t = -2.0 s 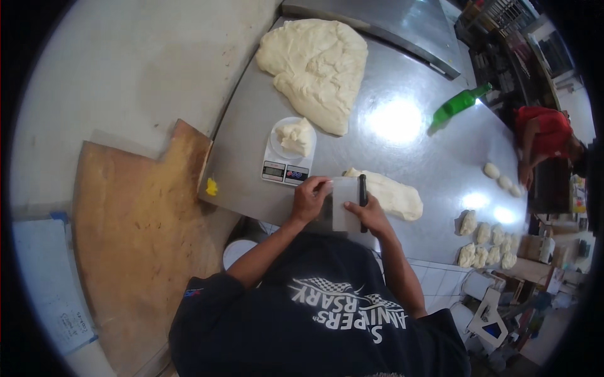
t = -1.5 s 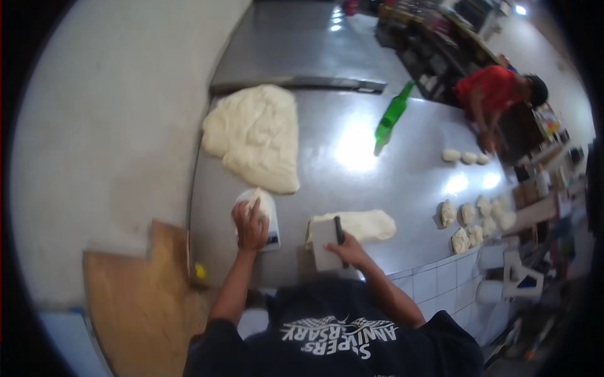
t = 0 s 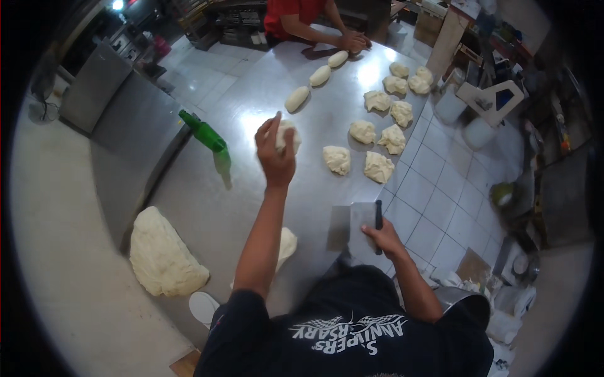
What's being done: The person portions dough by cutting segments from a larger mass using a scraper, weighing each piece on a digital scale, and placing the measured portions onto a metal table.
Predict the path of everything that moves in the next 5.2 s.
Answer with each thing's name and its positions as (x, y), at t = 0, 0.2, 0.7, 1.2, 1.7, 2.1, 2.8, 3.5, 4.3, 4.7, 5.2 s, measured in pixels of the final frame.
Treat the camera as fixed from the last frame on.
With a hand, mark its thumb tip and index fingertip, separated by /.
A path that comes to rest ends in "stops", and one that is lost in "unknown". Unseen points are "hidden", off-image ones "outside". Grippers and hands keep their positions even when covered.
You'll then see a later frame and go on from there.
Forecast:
metal dough scraper with black handle: (365, 228) (366, 227) (287, 252) (252, 273) (250, 277) (255, 275) (260, 277) (265, 279) (307, 252) (354, 231) (353, 232)
dough portion: (287, 138) (299, 153) (296, 157) stops
dough portion: hidden hidden hidden hidden (249, 296) (198, 310) (199, 306) (199, 306) (194, 281) (292, 143) (325, 128)
strip of dough: (285, 245) (285, 245) (268, 261) (273, 253) stops
left hand: (292, 131)/(276, 115) (316, 158)/(299, 144) (273, 284)/(242, 269) (271, 294)/(241, 279) (262, 302)/(243, 292) (206, 315)/(188, 304) (273, 288)/(265, 287) (232, 301)/(208, 302) (186, 279)/(180, 275) (307, 143)/(289, 124) (317, 201)/(303, 184)
right hand: (362, 227)/(366, 222) (364, 224)/(368, 219) (284, 255)/(285, 241) (257, 276)/(257, 265) (257, 282)/(255, 272) (256, 280)/(257, 267) (258, 283)/(255, 268) (265, 283)/(265, 270) (308, 260)/(315, 247) (353, 235)/(362, 227) (353, 232)/(360, 223)

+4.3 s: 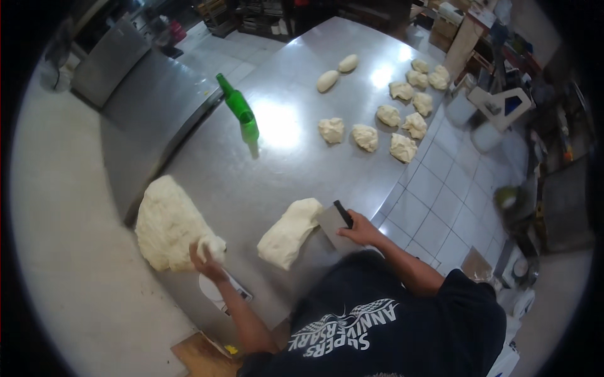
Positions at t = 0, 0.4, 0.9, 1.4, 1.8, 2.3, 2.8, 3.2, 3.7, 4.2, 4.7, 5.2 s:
metal dough scraper with black handle: (335, 222) (382, 205) (380, 207) (291, 227) (283, 234) (278, 234) (285, 237) (289, 233) (301, 240) (282, 244) (297, 225) (297, 233)
dough portion: (211, 248) (341, 108) (359, 108) stops
dough portion: hidden hidden hidden hidden (277, 254) (267, 261) (206, 286) stops
strip of dough: (289, 232) (289, 232) (289, 232) (280, 242) (287, 230) stops
left hand: (203, 245)/(196, 241) (358, 107)/(344, 88) (349, 173)/(336, 156) (302, 256)/(267, 233) (294, 258)/(272, 243) (282, 263)/(266, 253) (213, 286)/(198, 278) (278, 261)/(272, 252) (296, 253)/(292, 251) (247, 266)/(235, 263) (270, 254)/(254, 244) (279, 242)/(275, 234)
right hand: (337, 231)/(343, 219) (382, 208)/(389, 202) (381, 206)/(386, 200) (296, 233)/(299, 220) (289, 239)/(289, 226) (283, 241)/(284, 229) (285, 241)/(287, 228) (285, 235)/(285, 231) (302, 242)/(299, 230) (288, 247)/(286, 234) (290, 229)/(291, 220) (293, 238)/(296, 227)

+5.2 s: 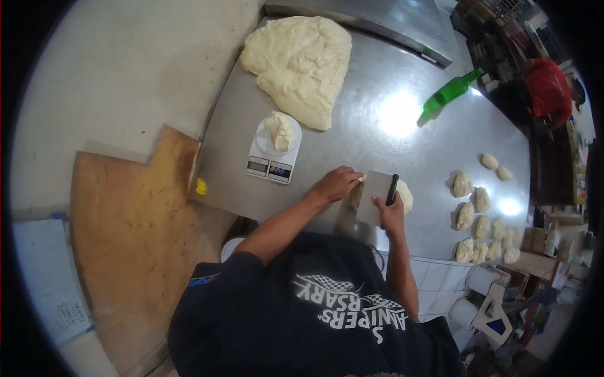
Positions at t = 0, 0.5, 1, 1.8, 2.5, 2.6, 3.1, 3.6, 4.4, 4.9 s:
metal dough scraper with black handle: (377, 197) (353, 184) (354, 188) (367, 196) (360, 193) (359, 193) (362, 196) (403, 217) (424, 273) (394, 199)
dough portion: (279, 131) (279, 131) (279, 131) (279, 131) (279, 131) (277, 128) (284, 129) (302, 113) (446, 248) (446, 248)
strip of dough: (402, 195) (402, 195) (402, 195) (402, 195) (402, 195) (402, 195) (402, 195) (402, 195) (402, 195) (383, 193)
left hand: (356, 182)/(361, 174) (337, 183)/(340, 175) (294, 141)/(288, 123) (351, 181)/(350, 177) (306, 148)/(303, 142) (292, 141)/(284, 129) (290, 146)/(281, 119) (308, 114)/(302, 97) (411, 253)/(431, 233) (365, 210)/(372, 171)
right hand: (373, 196)/(381, 193) (349, 191)/(363, 186) (352, 189)/(362, 183) (364, 195)/(373, 193) (356, 192)/(363, 189) (356, 192)/(363, 189) (361, 195)/(370, 193) (403, 217)/(408, 217) (425, 271)/(426, 273) (394, 204)/(404, 198)

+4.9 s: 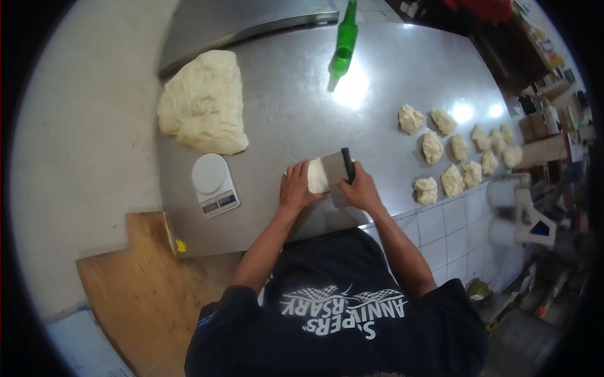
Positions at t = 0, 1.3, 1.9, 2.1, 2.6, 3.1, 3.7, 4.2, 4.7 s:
metal dough scraper with black handle: (338, 174) (322, 176) (323, 178) (324, 179) (338, 173) (340, 182) (308, 180) (331, 179) (332, 180)
dough portion: hidden (270, 195) (266, 183) (221, 173) (202, 173) stops
strip of dough: (318, 176) (207, 198) stops
left hand: (322, 197)/(307, 159) (275, 201)/(269, 183) (274, 191)/(264, 173) (228, 178)/(220, 163) (311, 188)/(300, 172) (321, 194)/(316, 190) (223, 174)/(216, 165) (312, 187)/(309, 177) (314, 185)/(313, 182)
right hand: (339, 180)/(349, 168) (319, 178)/(331, 170) (320, 178)/(330, 173) (321, 179)/(330, 174) (334, 174)/(335, 169) (337, 185)/(343, 172) (307, 188)/(319, 175) (325, 180)/(328, 172) (329, 185)/(339, 176)

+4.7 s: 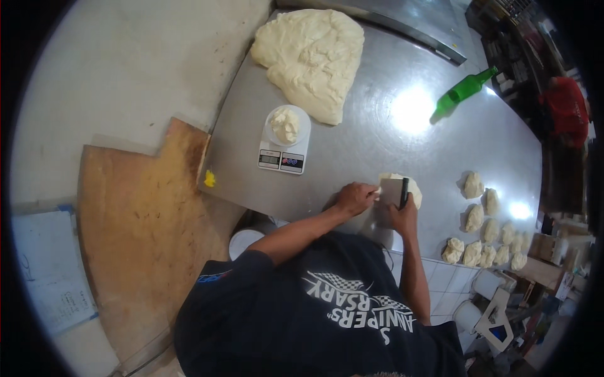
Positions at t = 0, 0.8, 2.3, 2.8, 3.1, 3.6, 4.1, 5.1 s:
metal dough scraper with black handle: (393, 198) (382, 194) (375, 187) (399, 198) (399, 201) (381, 197) (385, 194) (399, 200)
left hand: (376, 194)/(375, 190) (324, 136)/(312, 118) (293, 125)/(281, 111) (382, 191)/(382, 179) (379, 188)/(380, 184) (366, 186)/(364, 182) (300, 131)/(298, 118) (383, 188)/(383, 181)
right hand: (389, 202)/(400, 198) (379, 192)/(384, 187) (370, 191)/(383, 190) (398, 196)/(404, 191) (395, 200)/(402, 196) (376, 194)/(385, 191) (381, 192)/(385, 188) (396, 198)/(402, 196)

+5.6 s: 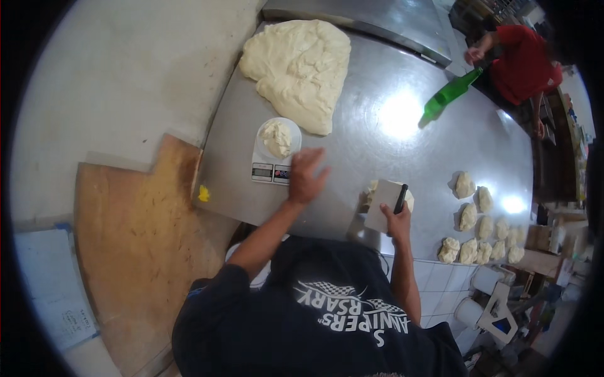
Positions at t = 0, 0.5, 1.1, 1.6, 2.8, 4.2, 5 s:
metal dough scraper with black handle: (386, 205) (384, 206) (379, 206) (397, 222) (405, 197) (401, 199) (395, 197)
dough portion: (277, 139) (277, 139) (270, 131) (300, 119) (446, 218) stops
strip of dough: (406, 199) (406, 199) (406, 199) (406, 199) (385, 195) (274, 134) (270, 134)
left hand: (329, 169)/(323, 151) (278, 138)/(262, 116) (278, 134)/(269, 121) (308, 122)/(307, 103) (380, 214)/(392, 183) (271, 135)/(273, 121) (356, 206)/(366, 184)
right hand: (383, 205)/(390, 202) (381, 204)/(388, 201) (376, 207)/(386, 205) (396, 223)/(403, 224) (403, 205)/(414, 203) (400, 196)/(404, 196) (395, 193)/(393, 192)

